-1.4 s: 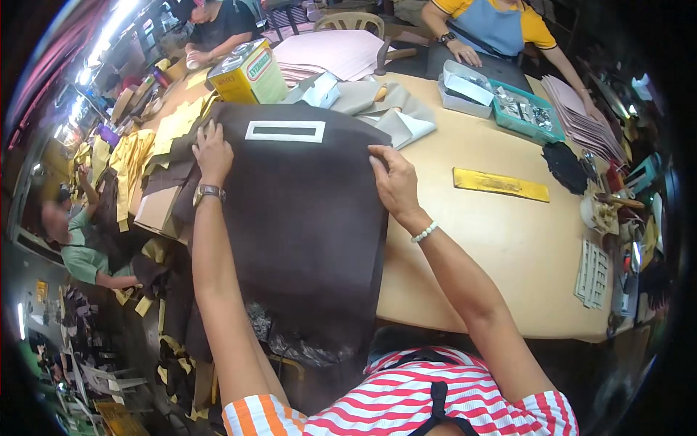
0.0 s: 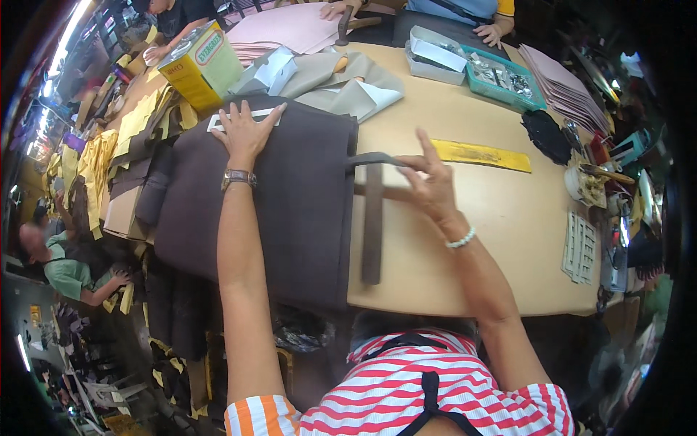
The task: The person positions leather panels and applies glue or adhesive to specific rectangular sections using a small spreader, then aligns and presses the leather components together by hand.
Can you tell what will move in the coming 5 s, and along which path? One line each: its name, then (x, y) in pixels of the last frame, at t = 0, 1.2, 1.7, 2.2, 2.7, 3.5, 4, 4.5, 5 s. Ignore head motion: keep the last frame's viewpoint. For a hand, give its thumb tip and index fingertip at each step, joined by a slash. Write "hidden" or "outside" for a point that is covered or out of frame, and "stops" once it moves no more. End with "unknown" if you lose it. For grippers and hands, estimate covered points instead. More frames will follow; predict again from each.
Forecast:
dark leather panel with white rectangular frame: (267, 202) (274, 188) stops
hammer with dark wooden handle: (374, 207) (312, 206) stops
plain dark brown leather panel: hidden hidden hidden hidden hidden (541, 274) (451, 250) (470, 243) (464, 250)
left hand: (283, 109)/(241, 101) (244, 112)/(233, 98) (428, 211)/(435, 178) (461, 276)/(463, 246) (461, 276)/(464, 244) (485, 291)/(483, 250) (368, 245)/(350, 204) (398, 254)/(405, 206) (471, 291)/(476, 245)
right hand: (402, 169)/(418, 128) (516, 309)/(536, 295) (539, 320)/(551, 320) (566, 357)/(563, 345) (534, 316)/(546, 312) (566, 254)/(551, 231) (498, 275)/(522, 255) (519, 268)/(538, 241) (517, 290)/(538, 263)

